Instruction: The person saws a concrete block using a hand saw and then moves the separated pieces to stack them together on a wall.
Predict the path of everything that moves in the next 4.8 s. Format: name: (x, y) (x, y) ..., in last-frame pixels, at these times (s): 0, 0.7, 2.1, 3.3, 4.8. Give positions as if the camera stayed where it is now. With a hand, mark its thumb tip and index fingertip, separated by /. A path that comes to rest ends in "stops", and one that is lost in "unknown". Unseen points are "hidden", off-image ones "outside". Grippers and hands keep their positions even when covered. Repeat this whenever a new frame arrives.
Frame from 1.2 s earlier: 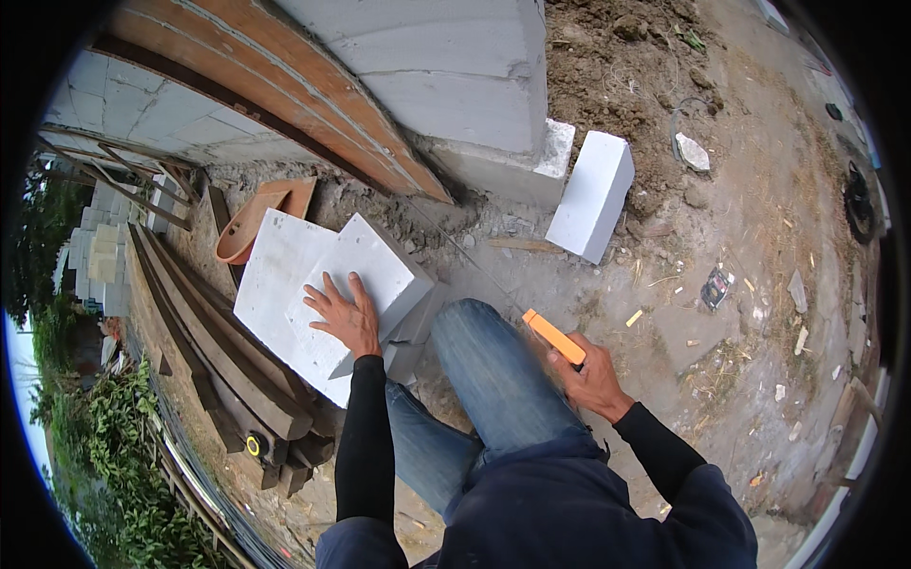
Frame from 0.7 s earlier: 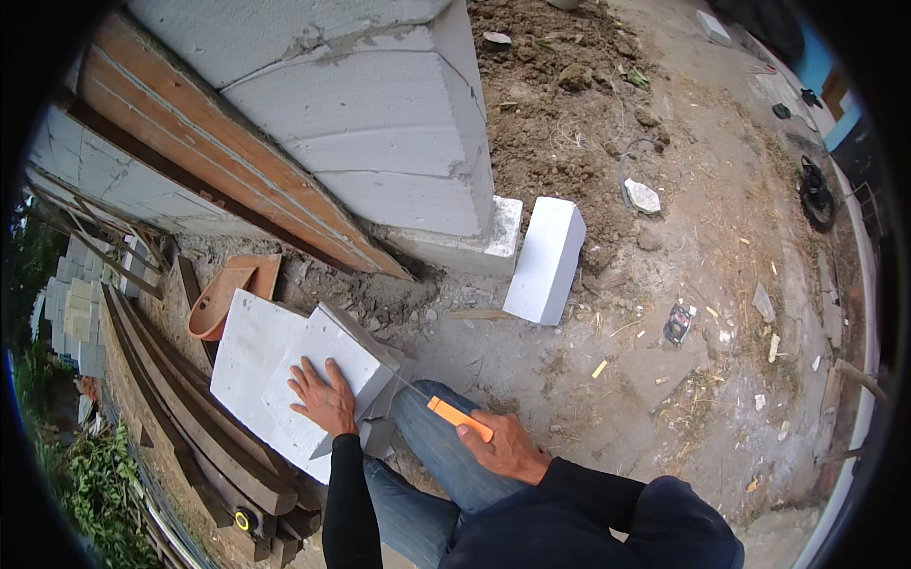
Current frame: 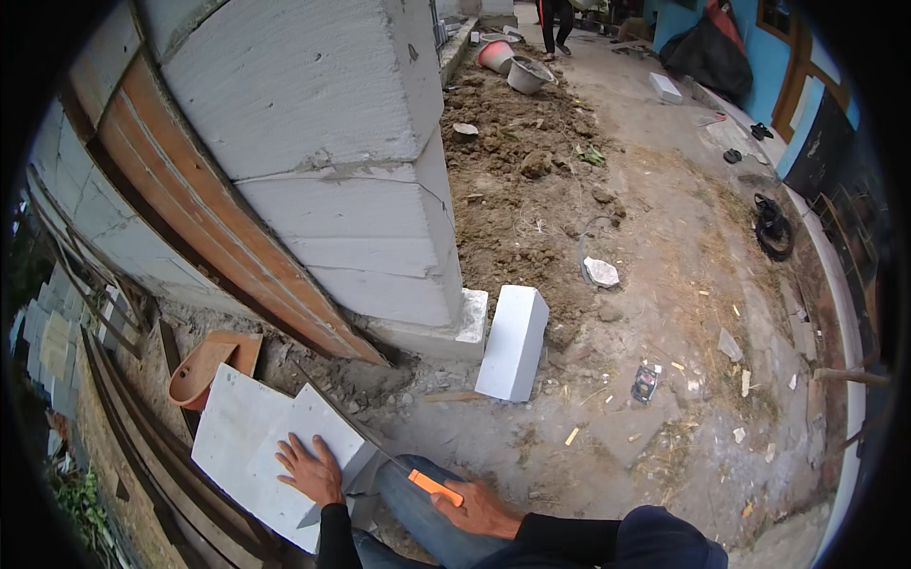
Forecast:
hand saw with orange handle: (401, 467) (382, 445) (399, 465) (420, 452) (486, 460)
right hand: (431, 493)/(450, 501) (414, 469)/(432, 479) (427, 491)/(448, 500) (456, 479)/(476, 491) (534, 495)/(546, 484)

